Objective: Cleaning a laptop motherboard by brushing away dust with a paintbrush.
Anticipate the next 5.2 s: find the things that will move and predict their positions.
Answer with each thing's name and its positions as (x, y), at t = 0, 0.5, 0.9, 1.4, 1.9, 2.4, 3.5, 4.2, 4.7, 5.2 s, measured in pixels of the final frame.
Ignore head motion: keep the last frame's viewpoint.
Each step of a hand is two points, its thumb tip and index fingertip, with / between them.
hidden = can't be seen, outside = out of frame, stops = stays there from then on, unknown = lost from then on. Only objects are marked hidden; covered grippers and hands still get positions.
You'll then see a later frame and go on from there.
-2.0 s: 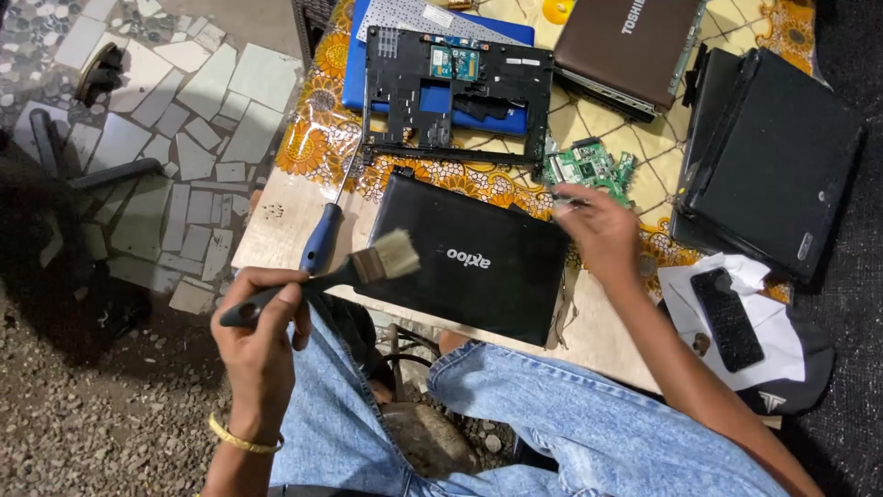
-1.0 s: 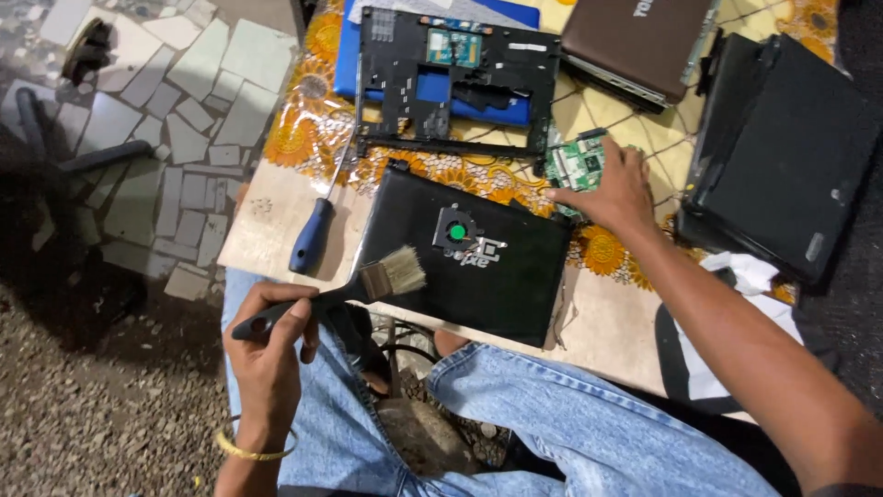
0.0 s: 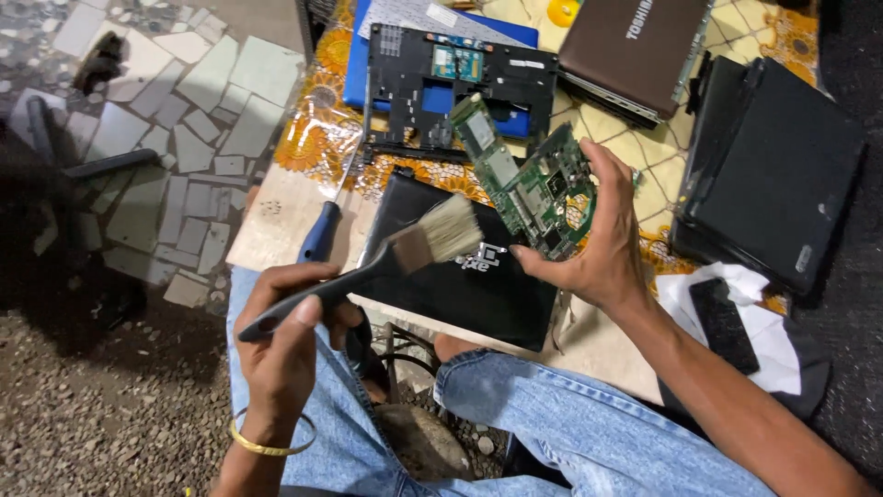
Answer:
black-handled paintbrush: (366, 273) (440, 300) (378, 279) (364, 291) (357, 292) (351, 298) (368, 336) (386, 257) (338, 220) (410, 277)
large green laptop motherboard: (538, 191) (489, 232) (485, 241) (482, 243) (480, 246) (480, 249) (481, 244) (461, 241) (508, 232) (500, 247)
left hand: (312, 302)/(329, 267) (436, 332)/(436, 309) (383, 298)/(376, 280) (357, 304)/(361, 293) (353, 312)/(361, 307) (351, 330)/(359, 315) (336, 345)/(348, 337) (420, 250)/(396, 230) (290, 240)/(330, 238) (398, 297)/(406, 298)
right hand: (517, 249)/(587, 142) (465, 291)/(515, 179) (483, 292)/(512, 186) (483, 296)/(512, 191) (484, 300)/(506, 192) (485, 304)/(502, 196) (485, 302)/(507, 188) (464, 294)/(527, 167) (552, 211)/(542, 214) (537, 224)/(525, 222)

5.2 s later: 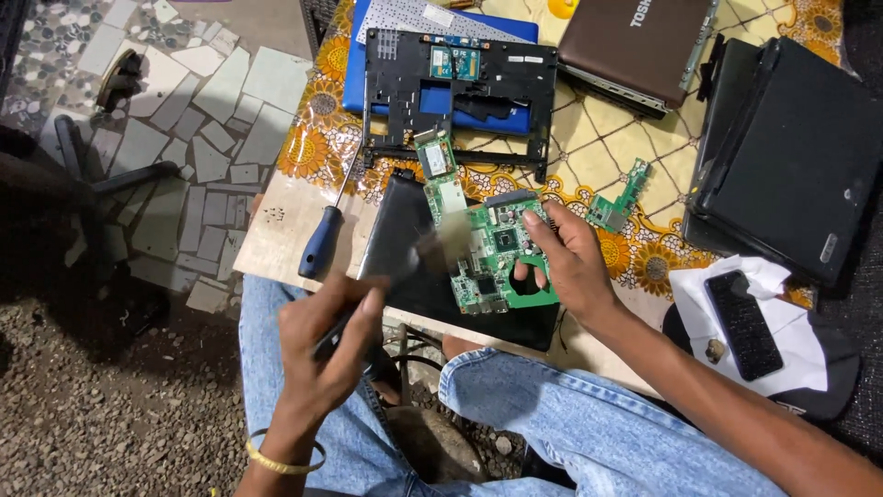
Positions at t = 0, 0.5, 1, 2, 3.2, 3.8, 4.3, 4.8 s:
black-handled paintbrush: (393, 280) (409, 317) (460, 336) (433, 304) (488, 373) (449, 323) (463, 337) (453, 339)
left hand: (380, 301)/(390, 302) (389, 332)/(392, 339) (442, 354)/(442, 361) (439, 340)/(431, 324) (489, 384)/(474, 402) (452, 353)/(449, 363) (452, 354)/(449, 370) (445, 364)/(437, 382)
right hand: (526, 220)/(516, 218) (538, 206)/(520, 215) (534, 213)/(513, 226) (540, 238)/(540, 196) (532, 214)/(529, 246) (532, 216)/(525, 244) stops

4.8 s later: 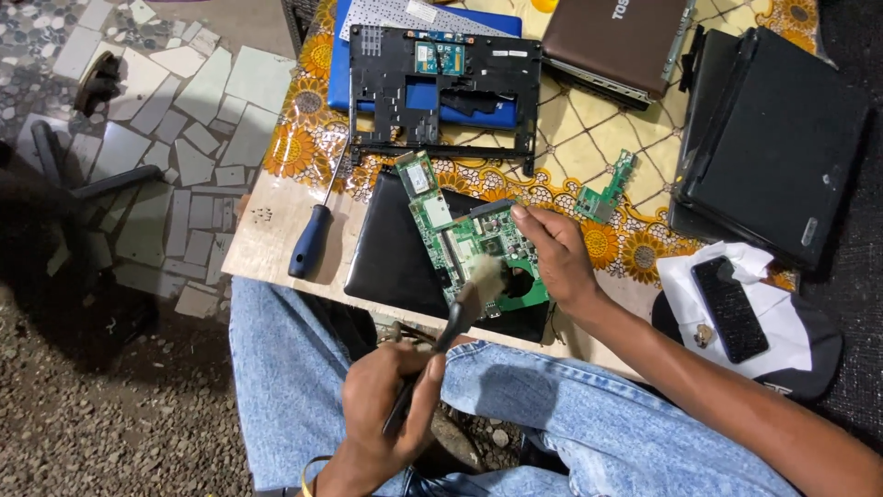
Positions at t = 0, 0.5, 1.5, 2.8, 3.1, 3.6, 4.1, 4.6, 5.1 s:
black-handled paintbrush: (447, 335) (425, 351) (419, 343) (398, 375) (395, 353) (466, 355) (449, 361) (444, 367) (386, 305)
large green laptop motherboard: (475, 246) (475, 246) (474, 252) (487, 239) (489, 235) (486, 239) (487, 239) (484, 247) (475, 262)
left hand: (439, 360)/(432, 378) (412, 383)/(409, 393) (405, 366)/(414, 369) (371, 359)/(383, 387) (352, 367)/(374, 374) (468, 391)/(446, 372) (451, 401)/(455, 381) (437, 385)/(440, 381) (372, 337)/(380, 330)
right hand: (519, 213)/(511, 240) (521, 213)/(515, 238) (515, 215)/(532, 250) (537, 201)/(525, 230) (539, 198)/(542, 236) (534, 202)/(534, 237) (533, 204)/(529, 235) (528, 210)/(536, 245) (513, 220)/(534, 258)

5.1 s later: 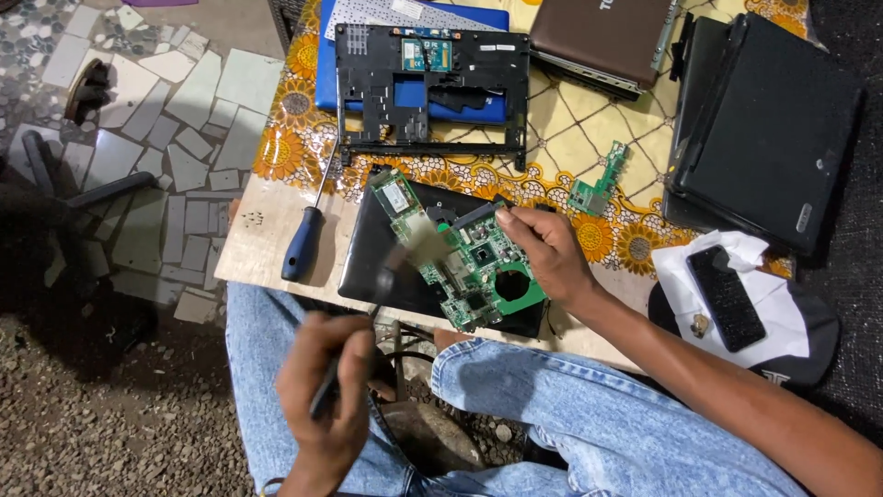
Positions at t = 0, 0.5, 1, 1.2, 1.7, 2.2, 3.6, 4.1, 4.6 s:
black-handled paintbrush: (377, 306) (395, 306) (340, 275) (353, 270) (319, 273) (286, 244) (392, 300) (434, 311) (409, 311)
large green laptop motherboard: (468, 260) (464, 264) (467, 262) (463, 265) (465, 268) (466, 285) (532, 271) (529, 265) (522, 268)
left hand: (364, 340)/(372, 332) (403, 352)/(397, 343) (348, 307)/(335, 271) (355, 317)/(346, 278) (332, 310)/(314, 272) (214, 272)/(249, 251) (402, 356)/(392, 321) (441, 371)/(447, 335) (426, 365)/(426, 335)
right hand: (504, 216)/(527, 253) (499, 222)/(520, 259) (499, 221)/(523, 256) (497, 223)/(519, 259) (498, 227)/(518, 259) (499, 217)/(495, 255) (486, 284)/(478, 310) (484, 267)/(457, 313) (478, 273)/(450, 313)

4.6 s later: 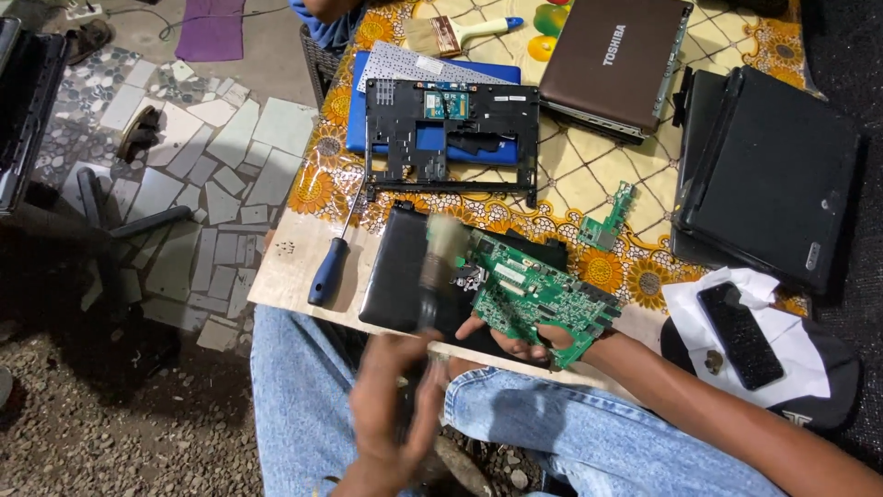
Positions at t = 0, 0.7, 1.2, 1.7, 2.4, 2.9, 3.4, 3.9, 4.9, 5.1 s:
black-handled paintbrush: (424, 320) (542, 419) (533, 412) (523, 388) (471, 374) (455, 334) (447, 328) (442, 327) (491, 376) (466, 356)
large green laptop motherboard: (530, 290) (529, 281) (525, 285) (529, 279) (534, 271) (544, 273) (545, 278) (544, 275) (543, 267) (546, 264)
left hand: (438, 372)/(439, 343) (525, 460)/(532, 453) (511, 455)/(512, 458) (511, 439)/(516, 429) (440, 404)/(459, 372) (450, 386)/(461, 347) (444, 373)/(445, 338) (439, 377)/(438, 346) (482, 425)/(489, 405) (468, 404)/(469, 380)
right hand: (488, 293)/(460, 332) (500, 287)/(465, 299) (492, 290)/(462, 312) (505, 273)/(462, 304) (522, 271)/(504, 282) (527, 273)/(495, 283) (503, 275)/(472, 317) (513, 249)/(472, 318) (505, 291)/(472, 300) (501, 263)/(479, 295)

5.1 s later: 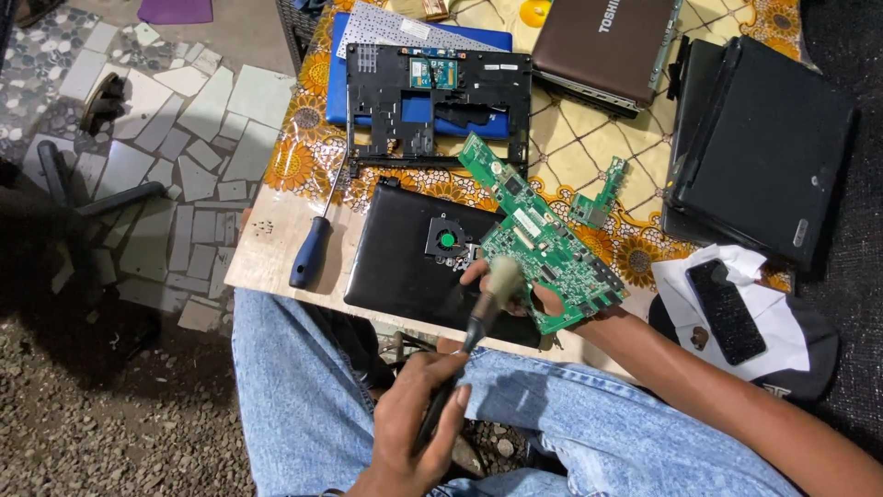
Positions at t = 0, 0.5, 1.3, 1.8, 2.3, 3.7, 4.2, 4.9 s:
black-handled paintbrush: (466, 345) (485, 374) (452, 336) (452, 317) (444, 391) (525, 397) (507, 389) (499, 399)
large green laptop motherboard: (545, 248) (499, 260) (552, 243) (574, 224) (562, 236) (523, 231) (525, 232) (531, 232)
left hand: (468, 393)/(469, 369) (474, 418)/(480, 392) (449, 387)/(451, 359) (453, 375)/(453, 344) (425, 411)/(434, 403) (509, 451)/(509, 435) (498, 448)/(507, 429) (479, 451)/(491, 433)
right hand: (499, 248)/(476, 281) (531, 215)/(469, 240) (579, 217)/(467, 229) (622, 215)/(517, 166) (612, 231)/(488, 216) (556, 199)/(471, 201) (550, 201)/(473, 196) (558, 211)/(475, 202)

